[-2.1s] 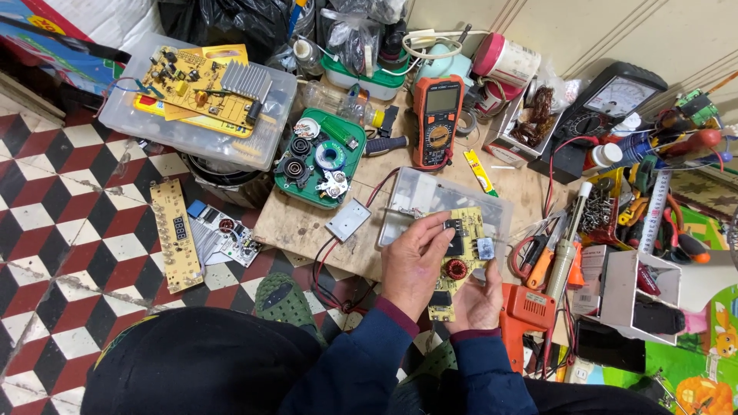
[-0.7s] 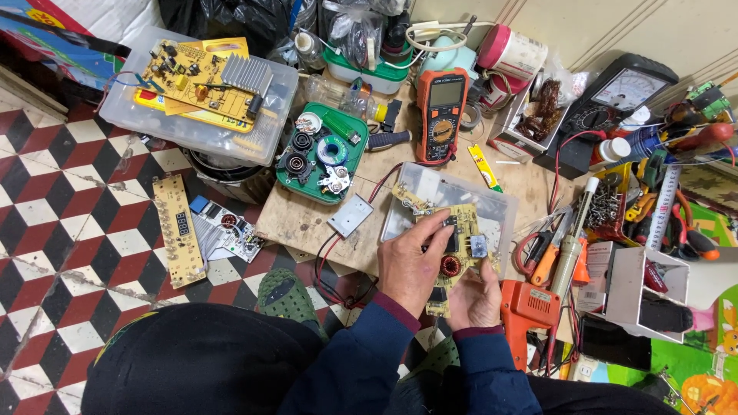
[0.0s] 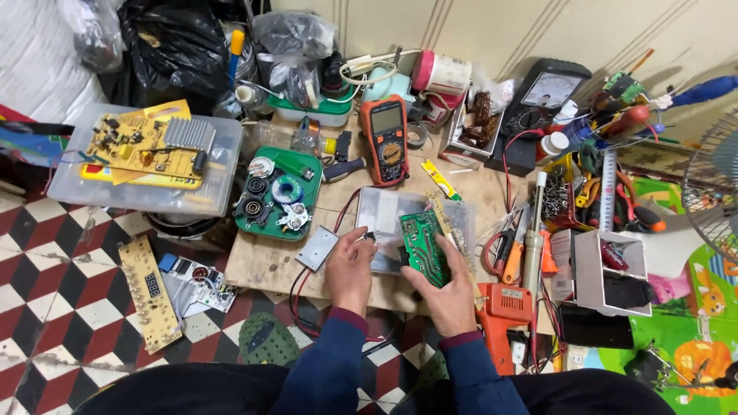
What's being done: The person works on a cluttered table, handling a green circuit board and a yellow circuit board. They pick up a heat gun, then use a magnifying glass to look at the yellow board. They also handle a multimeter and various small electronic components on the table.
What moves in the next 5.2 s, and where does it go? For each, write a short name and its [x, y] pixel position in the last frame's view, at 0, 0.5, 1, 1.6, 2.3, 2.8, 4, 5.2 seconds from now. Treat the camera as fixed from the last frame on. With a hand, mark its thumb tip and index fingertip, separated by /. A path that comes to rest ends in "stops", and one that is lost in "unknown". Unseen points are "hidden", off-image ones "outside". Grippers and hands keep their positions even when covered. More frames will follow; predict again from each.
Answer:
yellow circuit board with red coil and green underside: [423, 248] [438, 234] [425, 234] [420, 236] [454, 230] [472, 214] [430, 206] [428, 217]
narrow green circuit board with tan face: [447, 225] [472, 210] [462, 209] [450, 207] [419, 245] [385, 219] [355, 284] [360, 293]
left hand: [371, 244]/[367, 230] [375, 231]/[374, 222] [390, 223]/[393, 217] [383, 225]/[384, 220] [423, 188]/[422, 172] [434, 153]/[432, 138] [390, 162]/[371, 173] [385, 181]/[381, 184]
right hand: [402, 271]/[438, 236] [413, 262]/[456, 225] [403, 264]/[443, 225] [400, 266]/[438, 225] [479, 212]/[458, 208] [505, 175]/[481, 214] [451, 252]/[455, 173] [449, 260]/[451, 184]

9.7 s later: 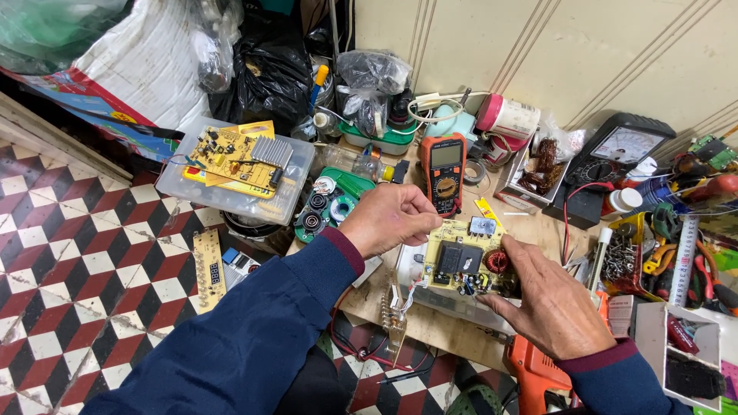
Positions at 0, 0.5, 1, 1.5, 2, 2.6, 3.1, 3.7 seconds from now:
yellow circuit board with red coil and green underside: [473, 262] [470, 264] [463, 259] [517, 233] [516, 240] [504, 247] [480, 251] [463, 276]
narrow green circuit board with tan face: [393, 324] [391, 323] [380, 315] [425, 281] [431, 299] [432, 324] [443, 372] [433, 360]
left hand: [442, 220]/[432, 222] [440, 220]/[433, 223] [438, 222]/[430, 212] [448, 199]/[449, 190] [486, 344]/[451, 261] [469, 363]/[438, 276] [363, 305]/[435, 280] [425, 307]/[421, 292]
right hand: [487, 301]/[504, 236] [485, 306]/[502, 239] [465, 298]/[490, 238] [513, 274]/[549, 219] [518, 286]/[554, 221] [503, 298]/[538, 226] [482, 301]/[508, 236] [474, 321]/[491, 252]

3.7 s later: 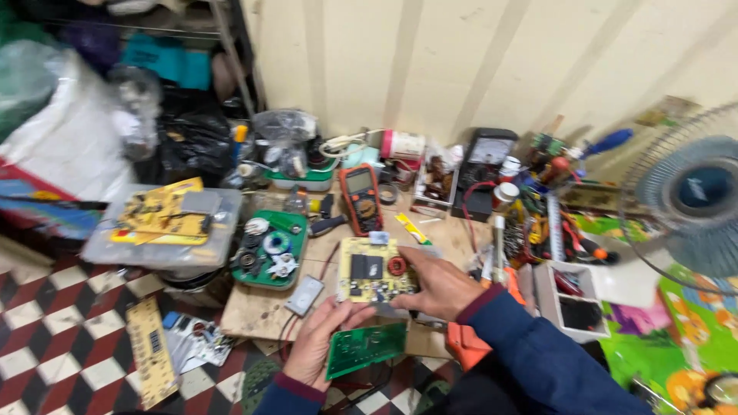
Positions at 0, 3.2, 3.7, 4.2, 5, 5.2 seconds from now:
yellow circuit board with red coil and green underside: [379, 271] [396, 259] [360, 263] [384, 275] stops
narrow green circuit board with tan face: [367, 348] [359, 336] [331, 348] [338, 356] stops
black magnifying glass with clip stand: hidden hidden [385, 222] [348, 251] stops
left hand: [349, 302]/[349, 294] [363, 285]/[353, 278] [332, 293]/[327, 283] [344, 300]/[339, 292] stops

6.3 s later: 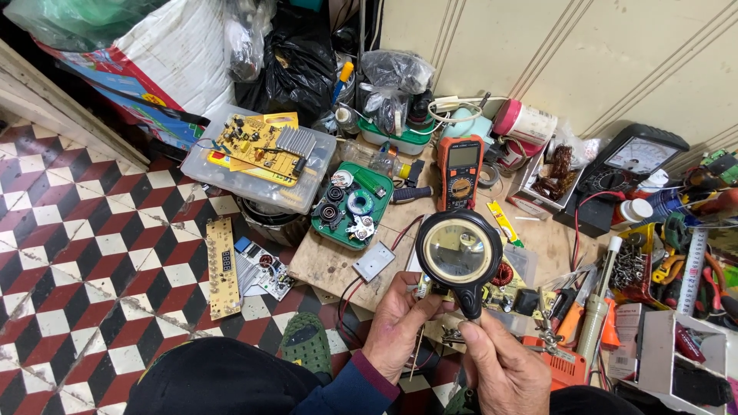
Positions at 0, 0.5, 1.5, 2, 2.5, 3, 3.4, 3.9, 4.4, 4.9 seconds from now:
yellow circuit board with red coil and green underside: [492, 281] [495, 282] [498, 289] [497, 288] [497, 288] [465, 280] [420, 239] [435, 253] [434, 259] [443, 270]
narrow green circuit board with tan face: [416, 352] [417, 352] [418, 351] [417, 352] [417, 351] [403, 342] [389, 329] [393, 337] [394, 330] [402, 331]
black magnifying glass with clip stand: [458, 249] [461, 250] [466, 252] [465, 253] [464, 252] [469, 247] outside outside [652, 195] [629, 226]
left hand: [438, 296]/[429, 281] [439, 295]/[431, 280] [439, 294]/[433, 282] [439, 294]/[432, 282] [438, 294]/[433, 279] [423, 293]/[410, 272] [393, 273]/[382, 257] [404, 282]/[392, 265] [405, 281]/[386, 271] [409, 290]/[399, 277]
right hand: [467, 328]/[479, 302] [468, 331]/[482, 303] [472, 330]/[485, 304] [471, 331]/[486, 305] [469, 331]/[486, 308] [473, 326]/[469, 347] [719, 308]/[701, 305] [703, 240]/[695, 250] [615, 211]/[601, 220] [607, 219]/[594, 226]

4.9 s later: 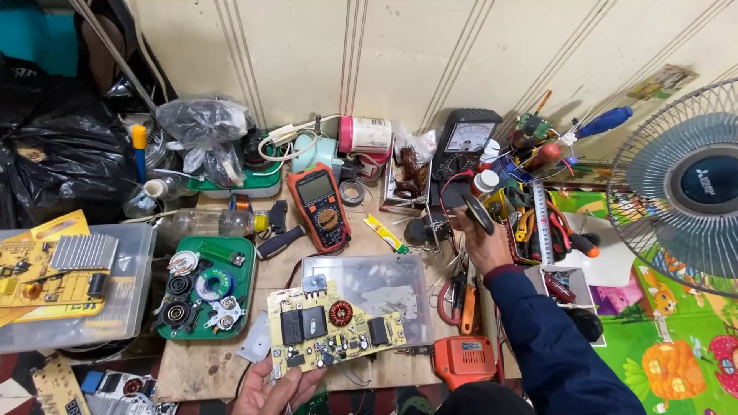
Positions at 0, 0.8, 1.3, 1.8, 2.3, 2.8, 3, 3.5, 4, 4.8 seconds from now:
yellow circuit board with red coil and green underside: [329, 325] [320, 337] [297, 370] [362, 321] [364, 313] stops
narrow green circuit board with tan face: [314, 406] outside outside [341, 409] [326, 403] [312, 398] stops
black magnifying glass with clip stand: [477, 213] [440, 196] stops
left hand: [296, 370]/[285, 354] [280, 379]/[264, 365] outside/[265, 391] [338, 346]/[332, 332] [333, 334]/[310, 315] [307, 241]/[296, 233] [300, 206]/[286, 195] [302, 202]/[287, 185] [302, 202]/[290, 184] [306, 251]/[299, 234]
right hand: [459, 212]/[454, 218] [450, 214]/[458, 217] [435, 281]/[439, 267] [400, 329]/[398, 311] [399, 310]/[405, 296] [325, 232]/[332, 240] [327, 218]/[327, 228] [325, 213]/[322, 231] [331, 222]/[334, 223] [355, 257]/[354, 256]

